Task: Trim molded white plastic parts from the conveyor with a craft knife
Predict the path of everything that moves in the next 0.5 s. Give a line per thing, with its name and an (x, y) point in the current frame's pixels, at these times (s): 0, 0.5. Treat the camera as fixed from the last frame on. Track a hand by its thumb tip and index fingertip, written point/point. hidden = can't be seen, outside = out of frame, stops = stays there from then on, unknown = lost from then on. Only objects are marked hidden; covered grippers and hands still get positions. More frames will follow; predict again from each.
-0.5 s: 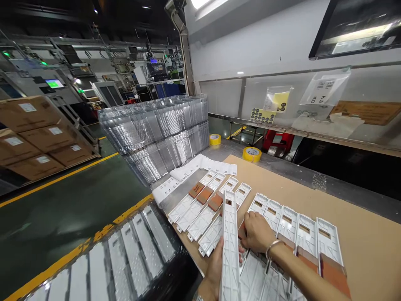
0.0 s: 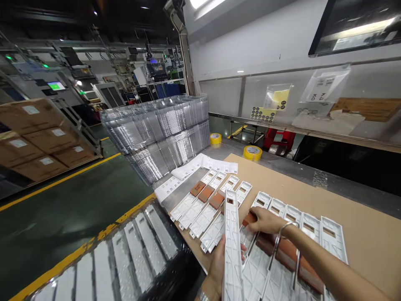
orange taped weight block: (250, 221) (244, 251)
left hand: (225, 231)/(243, 247) (229, 241)/(236, 235)
right hand: (246, 220)/(249, 217) (245, 267)/(243, 229)

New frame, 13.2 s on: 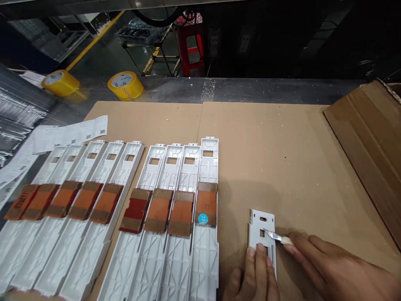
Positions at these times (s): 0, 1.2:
left hand: outside/(268, 258) (277, 294)/(269, 259)

